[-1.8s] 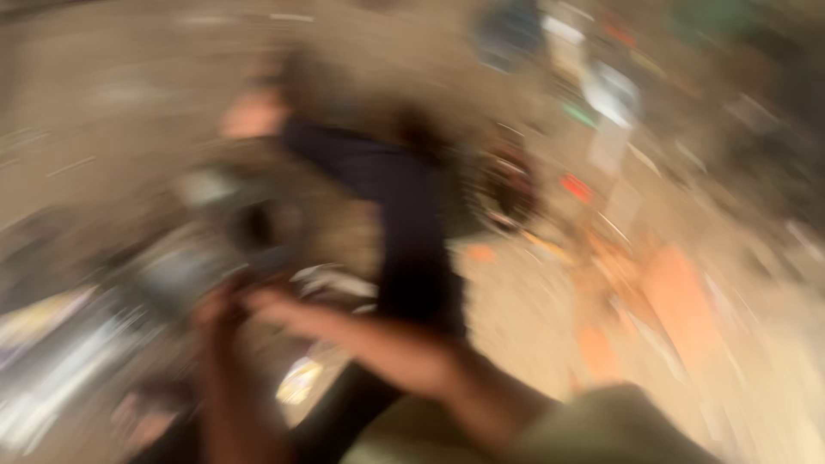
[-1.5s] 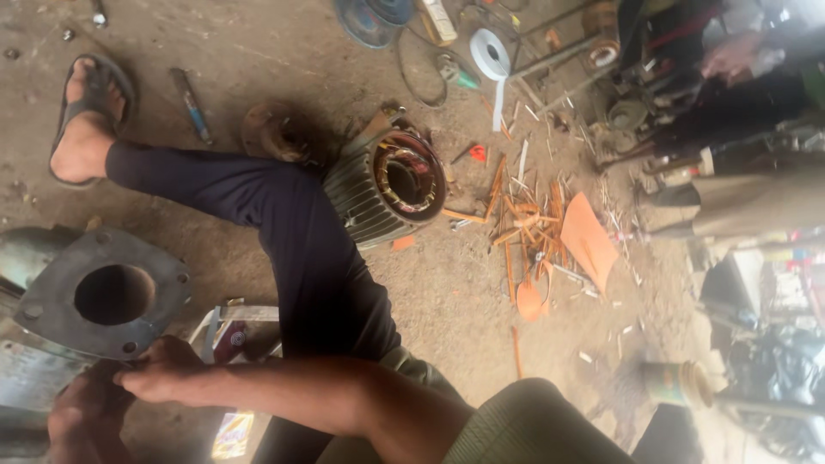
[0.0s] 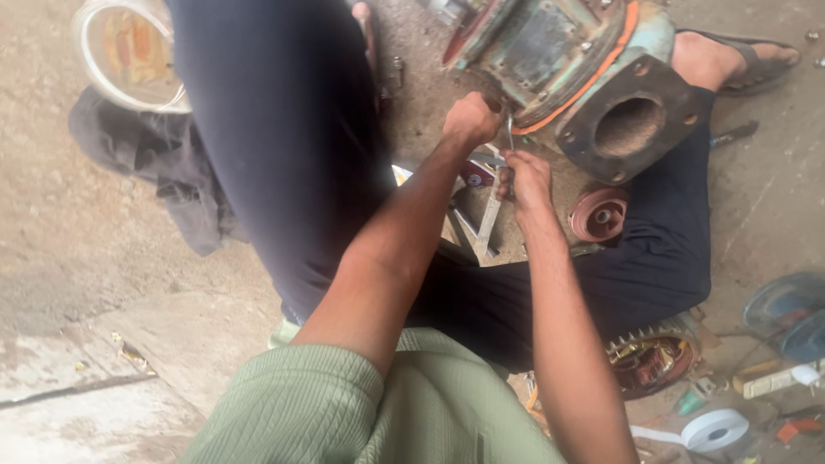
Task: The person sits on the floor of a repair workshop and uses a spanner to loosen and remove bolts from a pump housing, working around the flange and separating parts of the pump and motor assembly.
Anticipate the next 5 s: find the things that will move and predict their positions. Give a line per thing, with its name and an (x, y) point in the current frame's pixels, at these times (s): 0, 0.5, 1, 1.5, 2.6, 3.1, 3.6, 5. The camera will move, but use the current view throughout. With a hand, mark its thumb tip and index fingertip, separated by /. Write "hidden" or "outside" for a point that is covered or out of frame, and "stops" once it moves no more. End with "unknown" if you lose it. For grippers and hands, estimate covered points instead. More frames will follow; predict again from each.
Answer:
silver open-ended spanner: (509, 142) (507, 148) (504, 147) (508, 162) (518, 186) (510, 177) (515, 175) (740, 55)
left hand: (497, 112)/(494, 107) (493, 123)/(496, 115) (496, 116)/(496, 113) (499, 116)/(490, 116) (465, 93)/(465, 84) (465, 94)/(464, 88) (468, 92)/(466, 78) outside
right hand: (509, 156)/(501, 154) (509, 148)/(500, 148) (506, 149)/(495, 151) (512, 173)/(494, 166) (502, 216)/(502, 189) (493, 210)/(496, 186) (497, 210)/(504, 187) (697, 86)/(724, 75)

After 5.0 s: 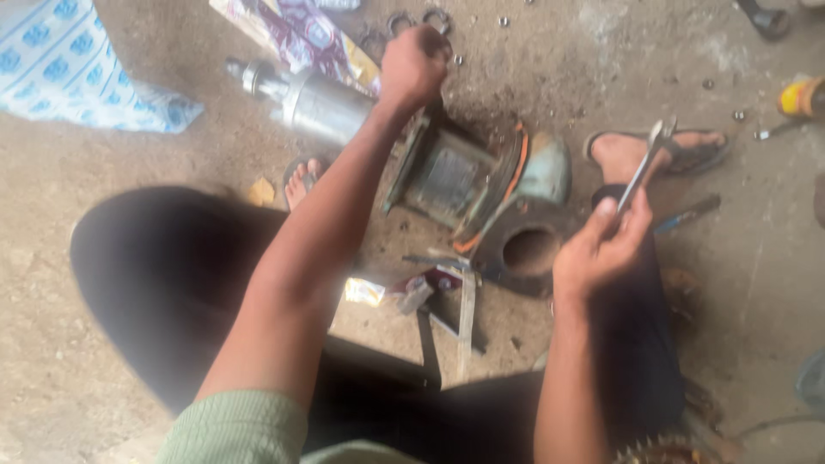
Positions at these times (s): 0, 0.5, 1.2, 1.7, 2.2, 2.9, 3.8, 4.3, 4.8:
silver open-ended spanner: (639, 173) (625, 203) (615, 171) (658, 116) (642, 118) (625, 131) (613, 152) stops
small steel nut: (459, 59) (481, 62) (514, 66) (430, 213) (454, 221) (453, 220) hidden hidden (448, 224)
left hand: (440, 47)/(444, 46) (482, 39)/(486, 29) (517, 72)/(512, 55) (428, 213)/(424, 202) (454, 222)/(455, 208) (454, 225)/(450, 212) (452, 219)/(448, 216) (452, 223)/(449, 214) (451, 227)/(451, 213)
right hand: (607, 204)/(633, 190) (600, 220)/(625, 208) (590, 198)/(618, 186) (641, 139)/(649, 126) (626, 143)/(647, 130) (609, 158)/(633, 140) (605, 159)/(624, 142) stops

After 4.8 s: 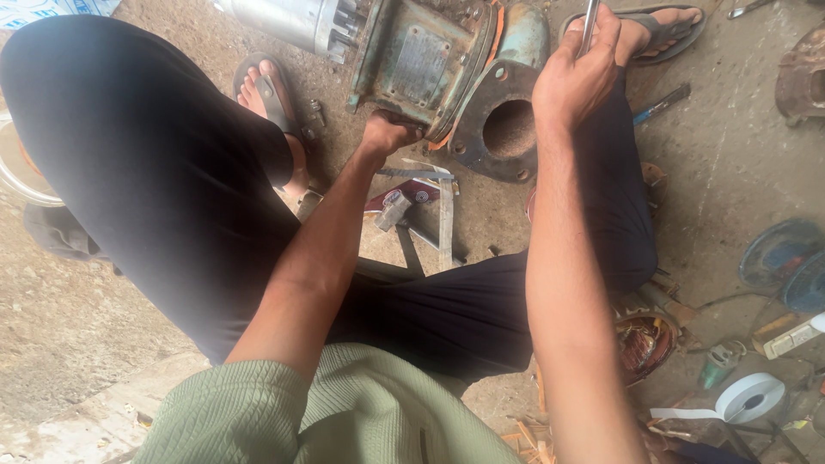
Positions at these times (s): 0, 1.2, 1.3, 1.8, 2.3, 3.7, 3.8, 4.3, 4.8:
silver open-ended spanner: (589, 21) (590, 29) (590, 29) (588, 34) (586, 33) (586, 36) (586, 33) (585, 36) (584, 44)
right hand: (581, 24)/(598, 5) (582, 25)/(596, 8) (584, 24)/(599, 5) (584, 21)/(606, 4) (583, 24)/(609, 2) (582, 23)/(604, 4) (581, 26)/(604, 4) (582, 22)/(605, 4) (578, 29)/(591, 27)

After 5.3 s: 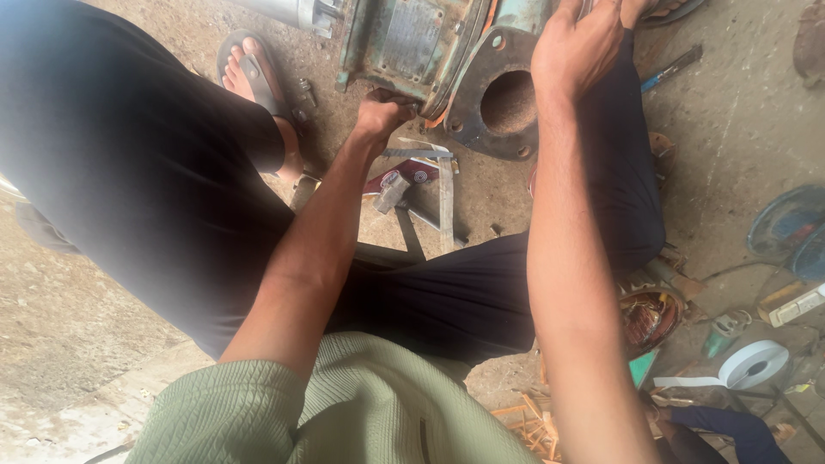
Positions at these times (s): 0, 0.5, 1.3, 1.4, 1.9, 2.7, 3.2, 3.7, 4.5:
silver open-ended spanner: (586, 6) (586, 7) hidden hidden hidden (577, 121) (499, 180) (498, 188) (489, 160)
left hand: (414, 109)/(409, 91) (415, 101)/(410, 106) (416, 105)/(413, 108) (419, 105)/(417, 101) (411, 102)/(411, 103) (421, 103)/(426, 90) (410, 96)/(417, 83) (410, 96)/(410, 91) (419, 104)/(417, 102)
right hand: outside outside outside/(581, 11) outside/(583, 8) outside/(580, 11) (574, 149)/(564, 136) (511, 204)/(499, 197) (508, 211)/(493, 203) (501, 188)/(486, 177)

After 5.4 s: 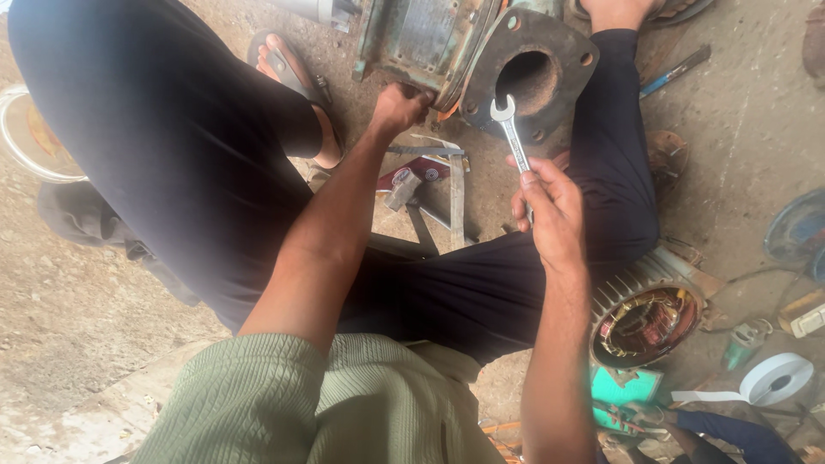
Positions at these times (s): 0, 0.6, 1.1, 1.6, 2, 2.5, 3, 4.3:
silver open-ended spanner: (517, 150) (514, 143) (518, 146) (517, 144) (519, 146) (521, 147) (540, 139) (539, 128)
right hand: (525, 173)/(509, 163) (521, 169)/(507, 156) (523, 169)/(509, 157) (523, 169)/(508, 157) (523, 172)/(510, 159) (525, 173)/(512, 159) (542, 166)/(530, 151) (537, 158)/(525, 144)

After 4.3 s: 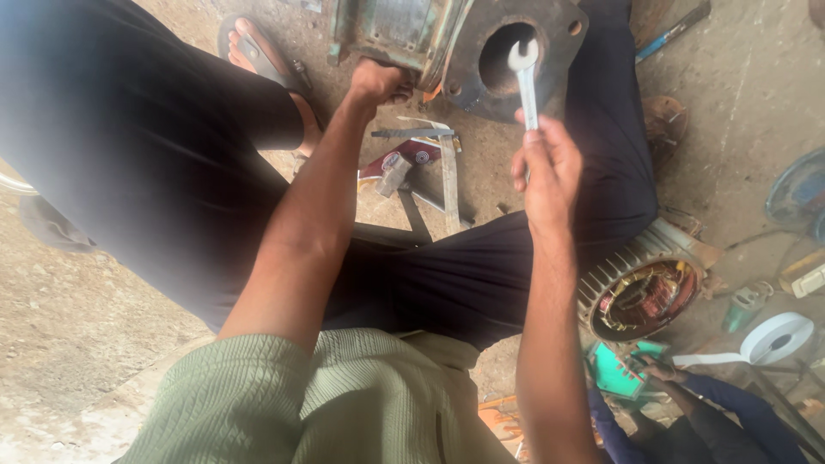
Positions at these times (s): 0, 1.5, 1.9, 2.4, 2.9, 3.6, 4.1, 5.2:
silver open-ended spanner: (528, 103) (400, 130) (420, 118) (437, 110) (443, 98) (406, 117) (421, 121) hidden
left hand: (412, 71)/(413, 73) (415, 95)/(418, 85) (414, 85)/(413, 79) (426, 84)/(428, 79) (426, 79)/(432, 73) (415, 90)/(413, 81) (411, 92)/(416, 82) (378, 82)/(384, 79)
right hand: (528, 135)/(514, 120) (387, 131)/(389, 139) (422, 135)/(430, 145) (436, 118)/(443, 118) (453, 107)/(446, 117) (380, 133)/(382, 152) (408, 147)/(414, 154) (390, 135)/(388, 135)

